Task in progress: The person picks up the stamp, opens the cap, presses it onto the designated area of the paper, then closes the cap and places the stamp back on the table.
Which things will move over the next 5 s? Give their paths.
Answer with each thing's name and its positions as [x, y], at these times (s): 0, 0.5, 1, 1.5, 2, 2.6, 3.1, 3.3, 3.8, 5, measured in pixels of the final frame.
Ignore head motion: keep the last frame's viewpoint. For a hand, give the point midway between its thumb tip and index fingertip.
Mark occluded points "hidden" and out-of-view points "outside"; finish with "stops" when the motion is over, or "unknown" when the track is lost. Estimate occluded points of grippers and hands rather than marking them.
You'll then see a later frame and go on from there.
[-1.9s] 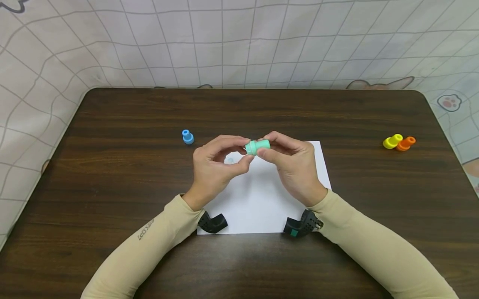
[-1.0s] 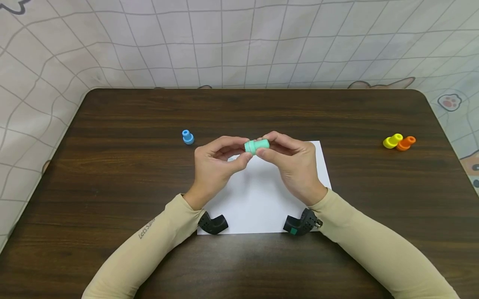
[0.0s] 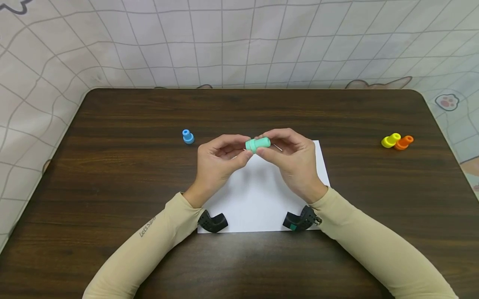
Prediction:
mint green stamp: [260, 144] [261, 144] [263, 145] [252, 140] [244, 138] [240, 147] [243, 151] stops
mint green stamp cap: [248, 145] [250, 147] [248, 148] [227, 155] [218, 161] [221, 164] stops
left hand: [248, 147] [249, 148] [248, 150] [226, 157] [218, 162] [220, 165] stops
right hand: [259, 144] [261, 144] [260, 145] [251, 142] [243, 141] [239, 147] [241, 152] [241, 153] stops

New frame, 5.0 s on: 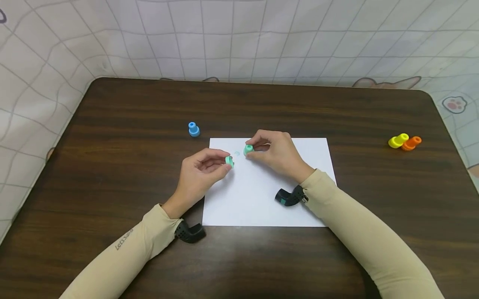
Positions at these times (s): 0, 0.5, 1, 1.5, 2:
mint green stamp: [248, 149] [248, 150] [247, 150] [248, 149] [252, 136]
right hand: [247, 151] [246, 151] [246, 151] [246, 150] [250, 138]

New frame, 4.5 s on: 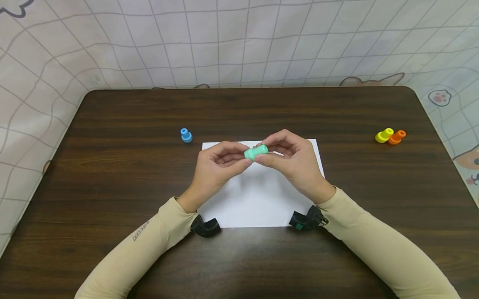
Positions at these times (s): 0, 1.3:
mint green stamp: [257, 152] [253, 165]
mint green stamp cap: [248, 154] [254, 175]
left hand: [247, 157] [252, 165]
right hand: [258, 153] [252, 163]

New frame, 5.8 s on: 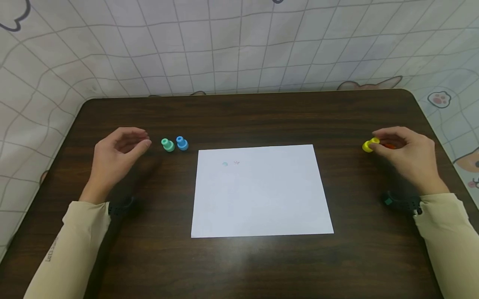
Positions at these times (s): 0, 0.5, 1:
left hand: [151, 139] [169, 145] [191, 156]
right hand: [367, 141] [361, 145] [358, 145]

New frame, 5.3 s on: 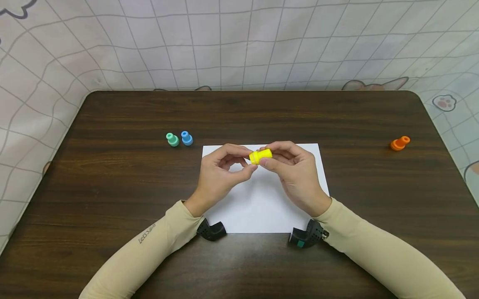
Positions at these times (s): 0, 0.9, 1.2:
yellow stamp: [262, 156] [269, 146] [266, 143]
yellow stamp cap: [252, 158] [242, 150] [231, 149]
left hand: [251, 162] [241, 152] [231, 152]
right hand: [262, 155] [268, 146] [265, 143]

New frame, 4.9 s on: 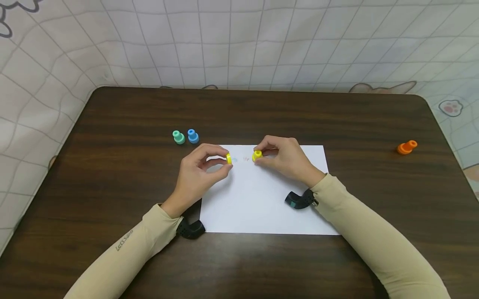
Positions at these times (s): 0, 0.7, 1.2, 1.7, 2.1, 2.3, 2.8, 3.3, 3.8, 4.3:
yellow stamp: [257, 155] [260, 140] [267, 145] [268, 145] [266, 147] [266, 148] [264, 148] [264, 151] [262, 157] [251, 157]
yellow stamp cap: [229, 159] [232, 154] [249, 152] [255, 150] [253, 151] [254, 151] [255, 152] [255, 154] [261, 168] [254, 167]
left hand: [229, 162] [232, 157] [247, 154] [253, 153] [252, 153] [252, 154] [253, 155] [251, 151] [256, 156] [249, 157]
right hand: [255, 157] [258, 142] [266, 145] [269, 145] [267, 146] [265, 147] [265, 148] [264, 149] [259, 154] [268, 149]

